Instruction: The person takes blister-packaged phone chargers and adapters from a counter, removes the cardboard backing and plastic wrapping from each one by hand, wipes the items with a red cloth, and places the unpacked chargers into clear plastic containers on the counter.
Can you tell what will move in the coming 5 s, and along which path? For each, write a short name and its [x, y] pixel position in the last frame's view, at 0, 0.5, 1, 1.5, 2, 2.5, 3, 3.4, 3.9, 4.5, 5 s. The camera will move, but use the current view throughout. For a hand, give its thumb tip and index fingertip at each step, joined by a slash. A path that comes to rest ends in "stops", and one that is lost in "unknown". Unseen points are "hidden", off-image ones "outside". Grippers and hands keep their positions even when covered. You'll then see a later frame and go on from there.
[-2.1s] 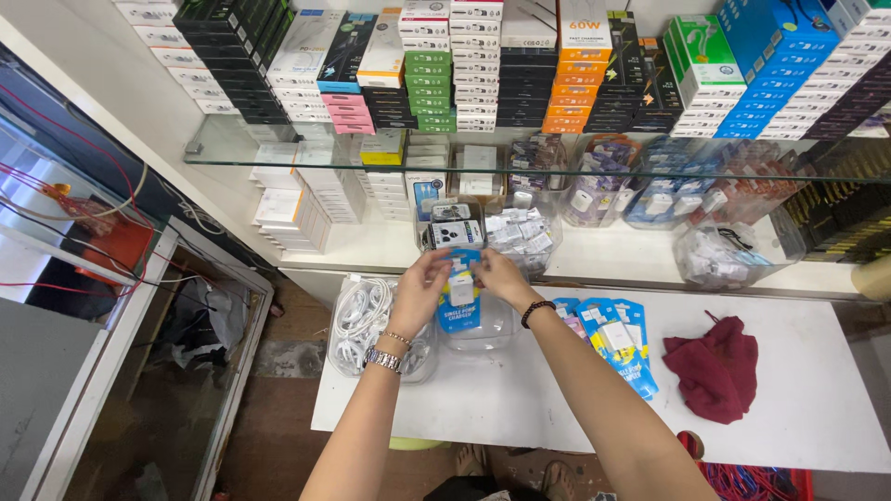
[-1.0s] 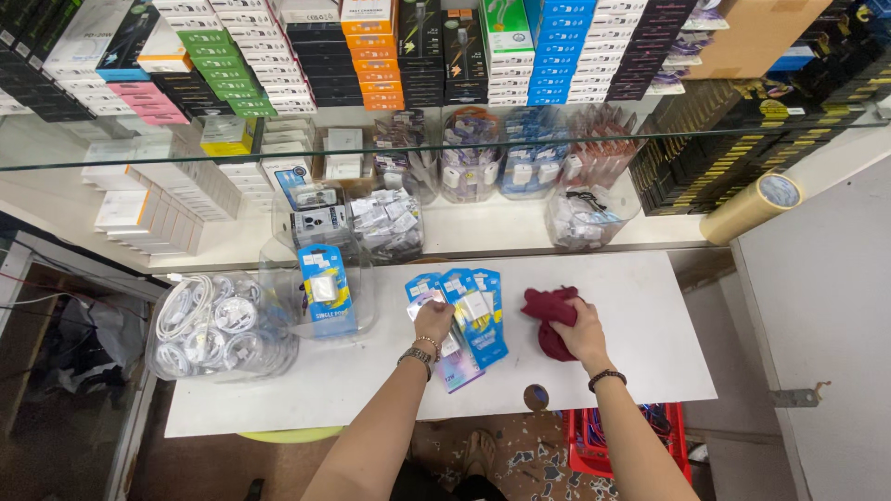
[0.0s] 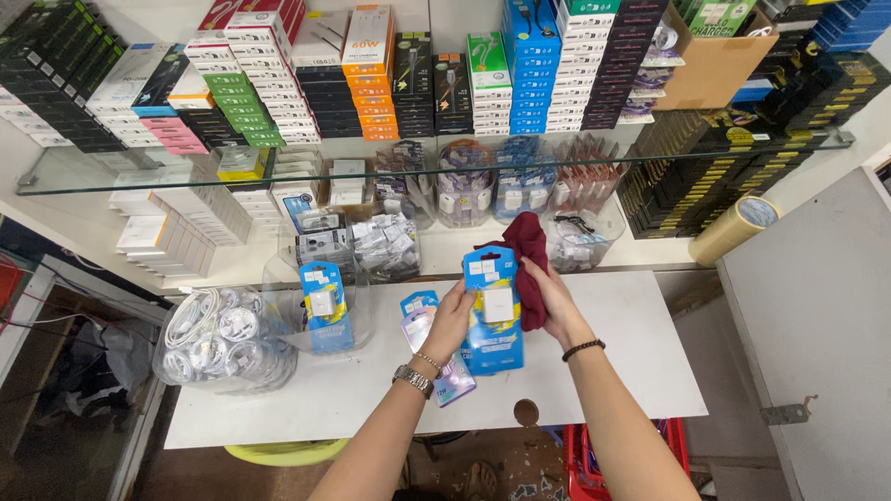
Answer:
red cloth: [529, 257] [491, 330] [551, 320] [534, 326] [534, 326] [534, 326] [544, 344] [528, 315] [504, 273] [491, 280] [493, 305]
blue charger blister pack: [493, 309] [486, 286] [459, 272] [394, 243] [348, 226] [312, 279] hidden hidden hidden hidden hidden
purple charger blister pack: [440, 362] [440, 362] [440, 362] [440, 362] [440, 362] [440, 362] [446, 360] [452, 334] [479, 310] [470, 300] [450, 265]
left hand: [471, 290]/[479, 284] [479, 270]/[472, 254] [473, 276]/[444, 250] [361, 248]/[350, 231] [341, 270]/[347, 267] [323, 295]/[329, 295] [441, 329]/[416, 325] [438, 311]/[441, 307] [457, 271]/[467, 270] [468, 259]/[499, 260] [435, 251]/[453, 242]
right hand: [524, 262]/[514, 253] [509, 290]/[481, 284] [534, 328]/[557, 313] [425, 226]/[425, 222] [383, 216]/[388, 212] [328, 259]/[325, 250] [520, 331]/[560, 293] [531, 318]/[543, 301] [495, 267]/[489, 264] [477, 288]/[493, 259] [493, 302]/[503, 280]

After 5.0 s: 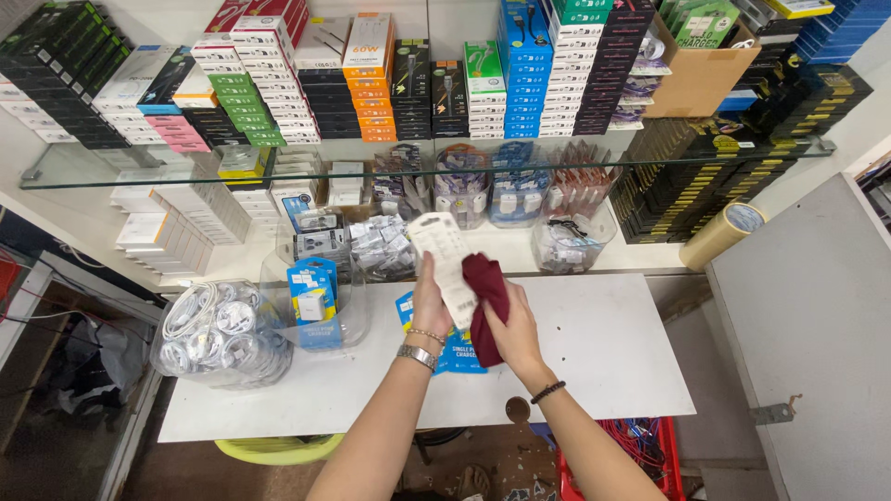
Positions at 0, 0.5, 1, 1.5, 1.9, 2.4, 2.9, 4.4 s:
red cloth: [487, 303] [512, 332] [512, 332] [512, 332] [523, 341] [515, 331] [473, 276] [500, 331]
purple charger blister pack: [445, 264] [420, 254] [344, 237] [339, 258] [336, 276] stops
blue charger blister pack: [465, 351] [465, 351] [465, 351] [465, 351] [465, 351] [488, 310] [447, 265] [401, 290]
left hand: [431, 252]/[449, 243] [422, 284]/[420, 246] [325, 283]/[327, 260] [395, 277]/[400, 265] [465, 333]/[455, 312] [492, 335]/[489, 294] [458, 261]/[471, 259] [414, 272]/[391, 265]
right hand: [488, 302]/[498, 280] [474, 257]/[475, 253] [352, 234]/[355, 218] [449, 260]/[471, 232] [509, 370]/[527, 329] [508, 338]/[510, 330] [467, 316]/[478, 278] [489, 330]/[502, 323]

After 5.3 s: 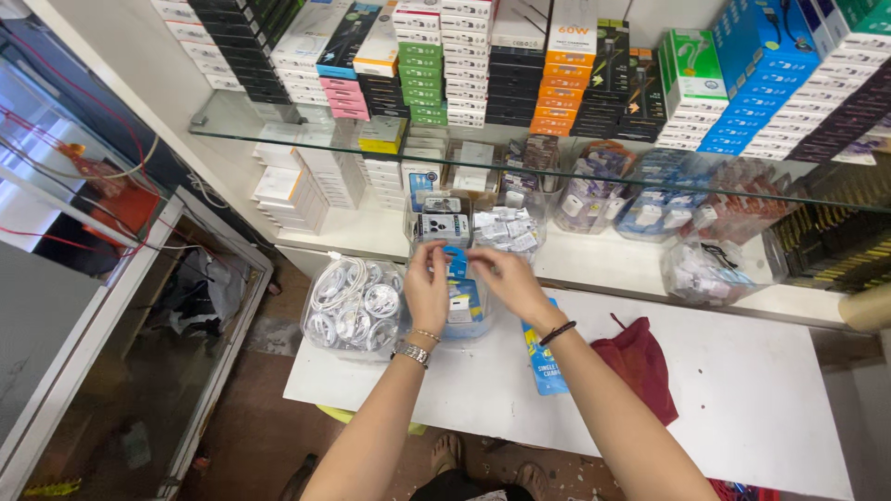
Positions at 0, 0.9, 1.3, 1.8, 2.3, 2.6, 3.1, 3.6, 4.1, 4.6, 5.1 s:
red cloth: [639, 365] [629, 378] [609, 311] [618, 331] [621, 298] [651, 301] [588, 365] [600, 361] stops
blue charger blister pack: [546, 354] [535, 331] [570, 354] [572, 283] [558, 268] [590, 301] [513, 277] [471, 264] [464, 275] [473, 276] [457, 272]
left hand: [440, 250]/[445, 245] [547, 319]/[531, 304] [575, 332]/[577, 321] [575, 268]/[570, 263] [554, 252]/[555, 244] [591, 275]/[562, 251] [525, 265]/[495, 245] [411, 215]/[420, 208] [462, 265]/[456, 262] [467, 274]/[456, 264] [469, 299]/[455, 294]
right hand: [476, 265]/[469, 254] [588, 371]/[610, 330] [586, 310]/[606, 281] [597, 309]/[590, 296] [591, 328]/[604, 278] [630, 279]/[597, 271] [562, 338]/[592, 308] [505, 239]/[506, 224] [487, 288]/[480, 269] [497, 274]/[492, 268] [473, 255]/[478, 260]

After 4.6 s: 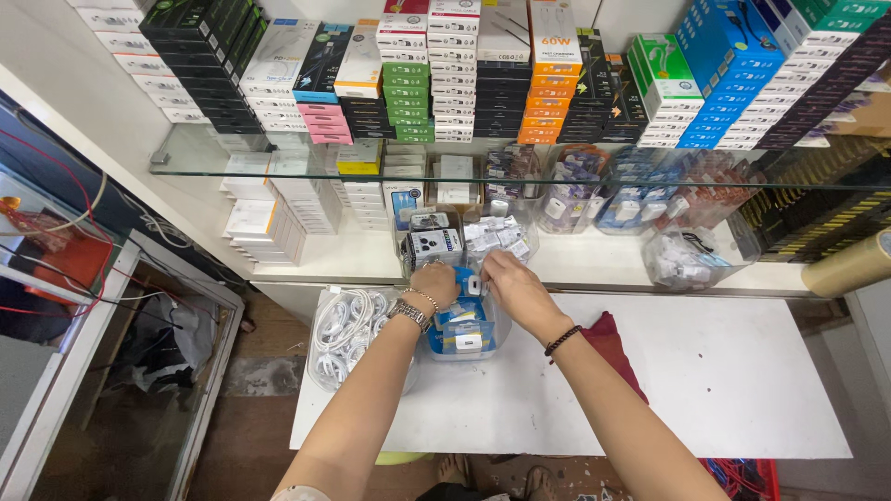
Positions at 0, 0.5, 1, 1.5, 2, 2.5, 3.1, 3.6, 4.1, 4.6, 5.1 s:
blue charger blister pack: [465, 288] [450, 287] [453, 274] [464, 279] hidden hidden hidden hidden hidden hidden hidden
clear plastic tub for charger packs: [465, 323] [465, 323] [465, 323] [467, 320] [510, 309] [611, 260] [591, 259] [601, 254] [609, 244] stops
clear plastic tub of white adapters: [497, 242] [497, 242] [497, 242] [497, 242] [497, 242] [497, 242] [497, 242] [497, 242] [497, 242] [492, 247] [519, 249]
left hand: [458, 287]/[445, 278] [465, 312]/[450, 309] [452, 300]/[449, 298] [444, 296]/[439, 272] [478, 259]/[457, 228] [574, 275]/[558, 256] [558, 275]/[539, 261] [572, 273]/[555, 253] [490, 286]/[487, 281] [453, 312]/[458, 305] [461, 254]/[434, 229]
right hand: [493, 284]/[488, 279] [464, 268]/[468, 272] [465, 269]/[463, 262] [499, 309]/[509, 285] [561, 315]/[557, 284] [657, 281]/[655, 251] [619, 270]/[614, 247] [617, 268]/[625, 258] [543, 254]/[543, 250] [519, 258]/[514, 245] [569, 268]/[558, 242]

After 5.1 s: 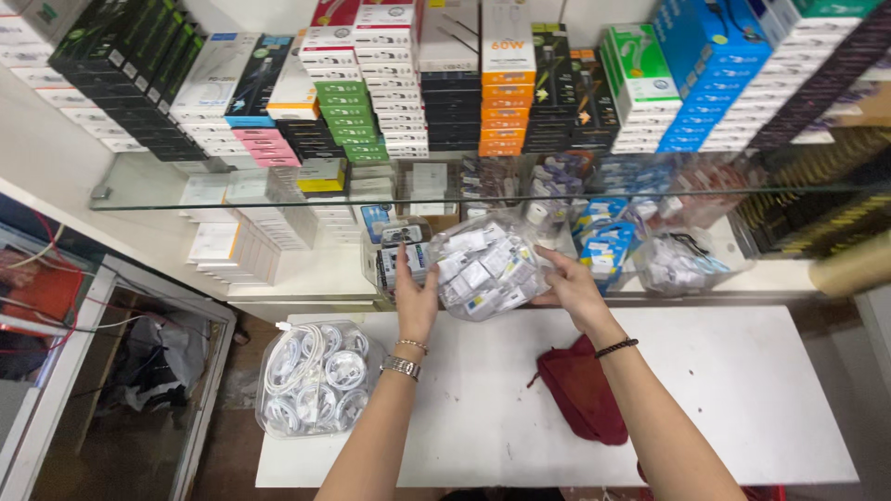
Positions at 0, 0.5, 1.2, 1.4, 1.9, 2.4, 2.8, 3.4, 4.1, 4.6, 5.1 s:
red cloth: [581, 390] [581, 390] [691, 371] [697, 374] stops
clear plastic tub of white adapters: [487, 267] [477, 359] [479, 358] [470, 355] [463, 371] stops
handful of wrapped white adapters: hidden hidden hidden hidden [457, 342] [461, 344] [464, 342] [459, 325] [610, 326] [593, 374] [598, 380]
left hand: [433, 269]/[404, 244] [428, 338]/[411, 305] [466, 360]/[420, 288] [464, 362]/[416, 295] [474, 376]/[431, 299] [484, 378]/[449, 301] [482, 369]/[454, 305] [465, 335]/[447, 296] [595, 322]/[570, 279] [568, 361]/[522, 318] [570, 347]/[533, 307]
right hand: [550, 278]/[538, 249] [523, 335]/[523, 309] [647, 368]/[651, 327] [563, 318]/[564, 294] [488, 359]/[438, 294] [496, 361]/[461, 294] [493, 352]/[463, 292] [463, 325]/[469, 291] [586, 313]/[592, 281] [581, 365]/[593, 325] [590, 344]/[599, 316]

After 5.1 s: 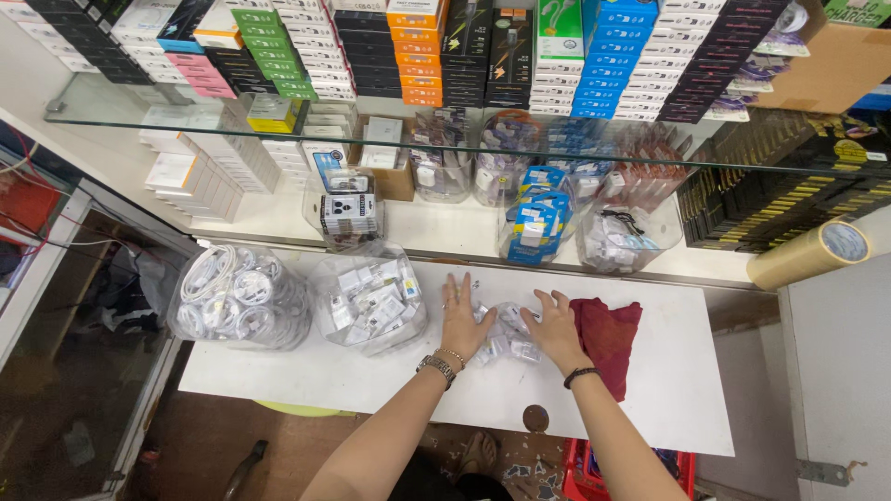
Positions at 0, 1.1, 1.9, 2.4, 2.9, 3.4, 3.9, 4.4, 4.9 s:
handful of wrapped white adapters: hidden [399, 294] [403, 304] [387, 292] [409, 256] [541, 283] [539, 315] [537, 336] [535, 321]
left hand: [498, 309]/[467, 268] [398, 346]/[392, 270] [396, 331]/[399, 269] [380, 303]/[387, 272] [394, 269]/[400, 236] [521, 279]/[530, 263] [520, 314]/[544, 287] [514, 316]/[521, 280] [525, 284]/[532, 271]
right hand: [521, 311]/[536, 287] [393, 312]/[413, 272] [393, 335]/[401, 274] [377, 322]/[391, 272] [393, 287]/[403, 233] [522, 309]/[537, 260] [523, 338]/[553, 293] [539, 373]/[554, 334] [538, 340]/[551, 315]

